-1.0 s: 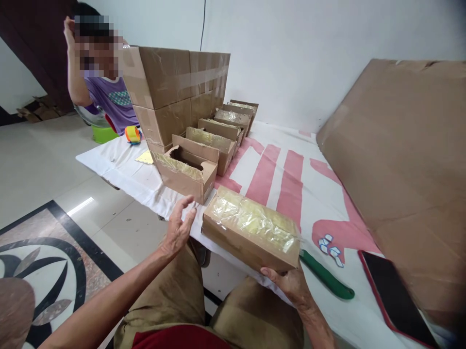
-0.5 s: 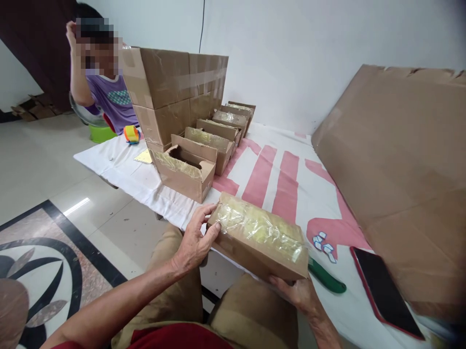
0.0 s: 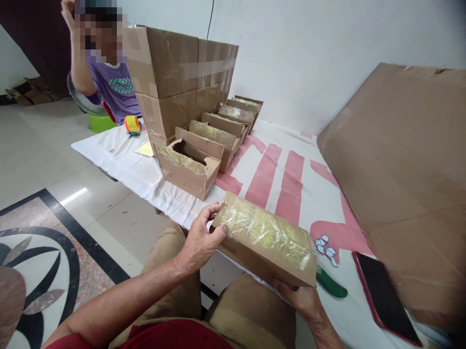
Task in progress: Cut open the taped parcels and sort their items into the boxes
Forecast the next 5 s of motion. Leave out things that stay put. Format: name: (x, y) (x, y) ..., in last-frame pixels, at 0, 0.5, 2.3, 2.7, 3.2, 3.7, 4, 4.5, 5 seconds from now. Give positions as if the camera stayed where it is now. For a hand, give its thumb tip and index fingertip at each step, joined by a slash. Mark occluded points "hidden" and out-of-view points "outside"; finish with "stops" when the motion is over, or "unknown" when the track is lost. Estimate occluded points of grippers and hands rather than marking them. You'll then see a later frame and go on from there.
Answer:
taped cardboard parcel: (264, 242) (265, 242) (261, 238) (252, 238) (251, 239) (251, 238) (255, 238) (253, 240) (258, 239)
green utility knife: (328, 282) (328, 282) (322, 243) (254, 214) (248, 212) (255, 220) (268, 225) (267, 226) (286, 245)
left hand: (226, 226)/(224, 207) (226, 222)/(224, 211) (225, 219)/(235, 202) (224, 221)/(234, 202) (223, 222)/(233, 202) (221, 222)/(232, 201) (219, 223)/(230, 202) stops
right hand: (271, 273)/(278, 255) (271, 274)/(275, 256) (335, 254)/(318, 236) (264, 220)/(259, 215) (258, 217)/(258, 217) (293, 236)/(277, 235) (310, 247)/(290, 240) (305, 242)/(288, 241) unknown

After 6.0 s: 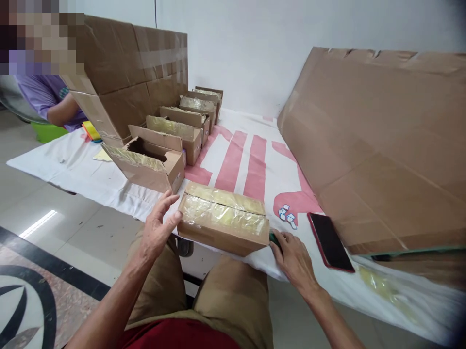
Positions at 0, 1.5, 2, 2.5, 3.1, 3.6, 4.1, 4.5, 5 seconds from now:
green utility knife: (275, 239) (270, 228) stops
open cardboard box: (148, 162) (148, 162) (158, 154) (166, 149) (171, 142) (177, 124) stops
left hand: (180, 210)/(178, 197) (166, 223)/(173, 209) unknown
right hand: (274, 240)/(270, 231) (257, 183)/(255, 191) (254, 198)/(245, 203) (253, 200)/(245, 205) (253, 199)/(244, 203) (241, 214)/(232, 213) (270, 228)/(270, 229) (269, 247)/(268, 223) (249, 240)/(268, 217)

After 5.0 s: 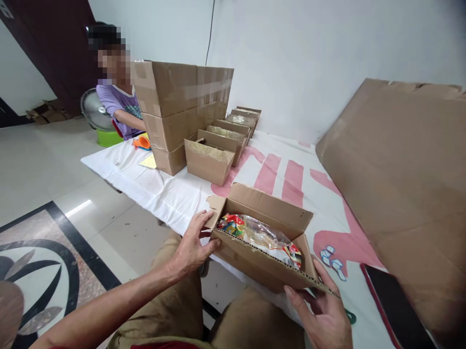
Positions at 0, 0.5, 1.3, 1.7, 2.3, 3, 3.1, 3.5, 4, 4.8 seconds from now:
taped cardboard parcel: (261, 246) (204, 181) (200, 179) (199, 178) (199, 176) (192, 172) stops
red rice cracker packet: (259, 239) (259, 239) (259, 239) (192, 167) (192, 170) (194, 126) (210, 122) (277, 186) (262, 213) (263, 218)
left hand: (220, 239)/(215, 214) (175, 185)/(167, 169) unknown
right hand: (288, 282)/(311, 258) (222, 206)/(236, 185) (239, 186)/(238, 179) (199, 172)/(199, 165) (201, 176)/(196, 169) (212, 130)/(214, 117) (229, 127)/(235, 111) (296, 190)/(301, 176) (282, 233)/(279, 220) (289, 220)/(291, 216)

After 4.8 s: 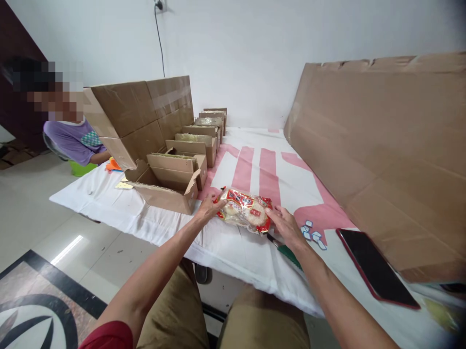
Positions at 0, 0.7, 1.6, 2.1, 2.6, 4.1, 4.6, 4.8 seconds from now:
taped cardboard parcel: (167, 186) (167, 186) (167, 186) (167, 186) (167, 186) (141, 204) (141, 195) (141, 195)
red rice cracker packet: (244, 210) (224, 235) (290, 145) (325, 83) (282, 163) (226, 183) (183, 174) (183, 174)
left hand: (226, 200)/(218, 195) (202, 230)/(196, 214) (218, 151)/(208, 126) (216, 79)/(201, 50) (200, 165)/(191, 135) (142, 222)/(156, 216) (141, 222)/(151, 210) (128, 238)/(125, 224)
right hand: (264, 207)/(268, 203) (244, 224)/(246, 220) (325, 152)/(315, 132) unknown

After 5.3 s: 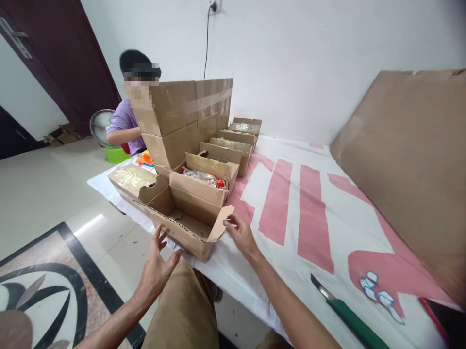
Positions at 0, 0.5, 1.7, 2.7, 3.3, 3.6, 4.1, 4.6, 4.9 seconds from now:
taped cardboard parcel: (185, 213) (191, 205) (189, 203) (189, 203) (189, 203) (188, 207) (189, 204) (200, 191) (209, 181)
taped cardboard parcel: (133, 182) (133, 182) (139, 186) (218, 313) (280, 269) (278, 268) (277, 268) (278, 270) (276, 272)
left hand: (177, 248)/(161, 225) (196, 231)/(173, 211) (112, 175)/(117, 178) (152, 300)/(157, 276) (198, 250)/(178, 229) (203, 235)/(175, 214) (201, 235)/(175, 213) (213, 216)/(189, 197) (222, 204)/(199, 188)
right hand: (222, 219)/(221, 215) (222, 216)/(218, 211) (139, 225)/(148, 200) outside (317, 330)/(328, 304) (300, 314)/(306, 302) (302, 314)/(308, 305) (301, 316)/(308, 311) (301, 318)/(308, 300)

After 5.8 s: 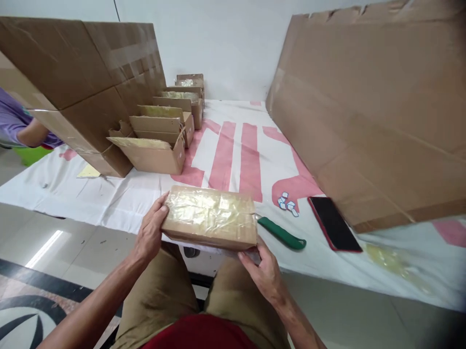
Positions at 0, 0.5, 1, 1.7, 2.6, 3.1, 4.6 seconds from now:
green utility knife: (278, 232) (270, 225) (250, 208) (190, 202) hidden hidden (280, 241)
taped cardboard parcel: (210, 217) (215, 217) (213, 220) (204, 226) (211, 222) (212, 221) (213, 226)
left hand: (168, 202)/(172, 191) (170, 202)/(172, 185) (170, 212)/(179, 188) (170, 213)/(178, 187) (169, 212)/(177, 188) (169, 211)/(170, 190) (153, 232)/(163, 231)
right hand: (243, 246)/(244, 229) (271, 229)/(269, 220) (249, 212)/(239, 201) (202, 202)/(208, 208) unknown

